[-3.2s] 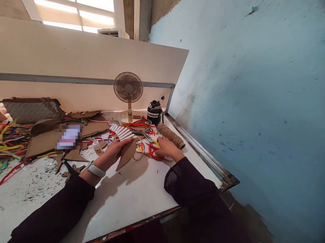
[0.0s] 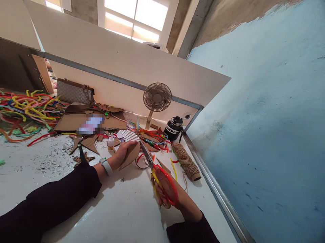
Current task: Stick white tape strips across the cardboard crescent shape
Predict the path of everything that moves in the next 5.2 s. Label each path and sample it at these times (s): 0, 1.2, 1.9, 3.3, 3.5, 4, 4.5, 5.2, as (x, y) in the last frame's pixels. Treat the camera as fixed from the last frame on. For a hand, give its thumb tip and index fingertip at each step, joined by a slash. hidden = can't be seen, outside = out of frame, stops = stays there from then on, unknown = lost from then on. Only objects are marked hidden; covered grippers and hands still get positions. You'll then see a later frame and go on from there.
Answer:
cardboard crescent with white tape strips: (133, 144) (136, 131) (132, 130) (129, 131) (130, 131) (132, 130) (134, 129) (139, 135)
red and yellow handled scissors: (155, 171) (163, 166) stops
thin roll of white tape: (143, 161) (142, 159) (146, 151) (148, 145) (147, 146) (154, 156) (148, 157) (149, 156)
left hand: (135, 142)/(137, 144) (139, 134)/(141, 134) (141, 140)/(139, 136) (141, 140)/(140, 139) (141, 140)/(140, 138) (141, 140)/(139, 138) (142, 142)/(142, 137) (142, 146)/(145, 142)
right hand: (156, 165)/(151, 180) (144, 153)/(146, 154) (150, 145)/(149, 144) (151, 143)/(152, 140) (151, 144)/(150, 135) (150, 151)/(147, 145) (150, 144)/(149, 148) (156, 142)/(156, 142)

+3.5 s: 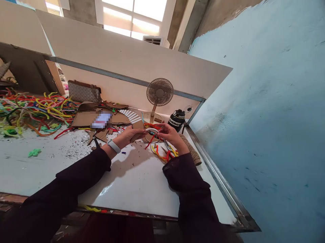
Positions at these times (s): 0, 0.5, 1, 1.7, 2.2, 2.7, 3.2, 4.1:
cardboard crescent with white tape strips: (137, 124) (139, 122) (140, 122) (145, 127) (150, 127) stops
thin roll of white tape: (153, 136) (159, 145) (154, 145) (155, 144) (152, 146) (149, 152) stops
left hand: (147, 130)/(146, 129) (147, 131)/(145, 129) (149, 132)/(148, 128) (149, 135)/(150, 133) (149, 126)/(154, 136) (151, 127)/(157, 136) (149, 127)/(155, 136) (153, 136)/(152, 138)
right hand: (156, 134)/(155, 127) (156, 140)/(153, 135) (155, 133)/(155, 137) (161, 131)/(160, 132) (157, 129)/(158, 131) (160, 128)/(161, 130) (159, 130)/(159, 131) (153, 131)/(154, 133)

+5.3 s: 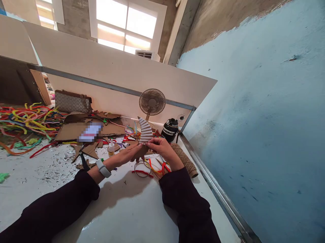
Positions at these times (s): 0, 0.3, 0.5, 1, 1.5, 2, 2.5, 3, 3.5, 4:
cardboard crescent with white tape strips: (145, 138) (145, 139) (144, 139) (143, 138) (144, 138) (144, 138) (146, 140) (145, 141) (142, 144) (140, 145)
right hand: (146, 143)/(148, 146) (146, 144)/(147, 146) (145, 144)/(147, 146) (146, 143)/(149, 145) (147, 141)/(150, 144) (146, 142)/(151, 144) (150, 144)/(152, 145) (151, 145)/(150, 145) (149, 149)/(149, 149) (156, 138)/(152, 139)

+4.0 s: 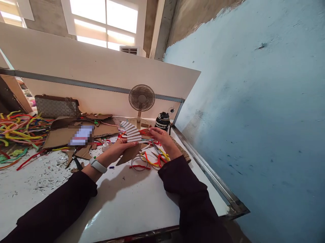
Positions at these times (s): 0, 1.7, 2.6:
red and yellow handled scissors: (158, 157) (172, 149) (153, 167)
yellow pipe cleaner: (151, 161) (152, 150) (134, 199)
left hand: (139, 143)/(139, 143) (136, 140)/(134, 142) (135, 137)/(131, 136)
right hand: (149, 132)/(145, 133) (167, 143)/(169, 153) (148, 160)/(149, 176)

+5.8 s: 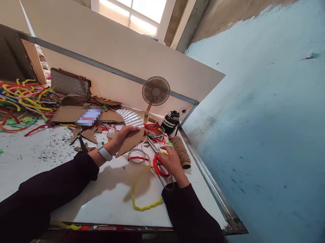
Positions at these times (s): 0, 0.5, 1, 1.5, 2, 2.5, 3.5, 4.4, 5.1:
cardboard crescent with white tape strips: (135, 130) (135, 131) (136, 132) (141, 129) stops
right hand: (159, 152)/(159, 149) (150, 127)/(147, 132) (162, 127)/(163, 128) (160, 130)/(160, 131) (152, 134)/(153, 136) (153, 133)/(154, 135) (152, 132)/(154, 134) (151, 132)/(153, 135) (147, 133)/(152, 136)

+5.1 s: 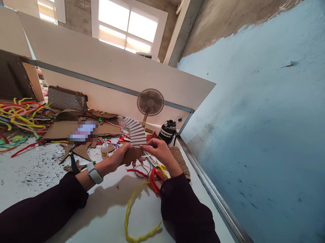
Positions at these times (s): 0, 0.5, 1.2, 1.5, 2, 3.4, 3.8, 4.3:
cardboard crescent with white tape strips: (137, 142) (139, 144) (130, 139) (130, 141) (127, 140) (127, 139) (126, 142) hidden
red and yellow handled scissors: (155, 170) (155, 170) (158, 171) (158, 171) (163, 167) (146, 173) (145, 175) (145, 176)
left hand: (137, 145)/(143, 152) (142, 149)/(144, 153) (135, 143)/(134, 141) (136, 145)/(134, 142) (133, 142)/(133, 142) (134, 139)/(132, 139) (132, 143)/(130, 142) unknown
right hand: (141, 146)/(147, 149) (145, 150)/(144, 147) (163, 185)/(163, 172) (164, 182)/(166, 171) (161, 168)/(165, 173) (143, 169)/(143, 177) (143, 170)/(140, 180) (143, 169)/(139, 181)

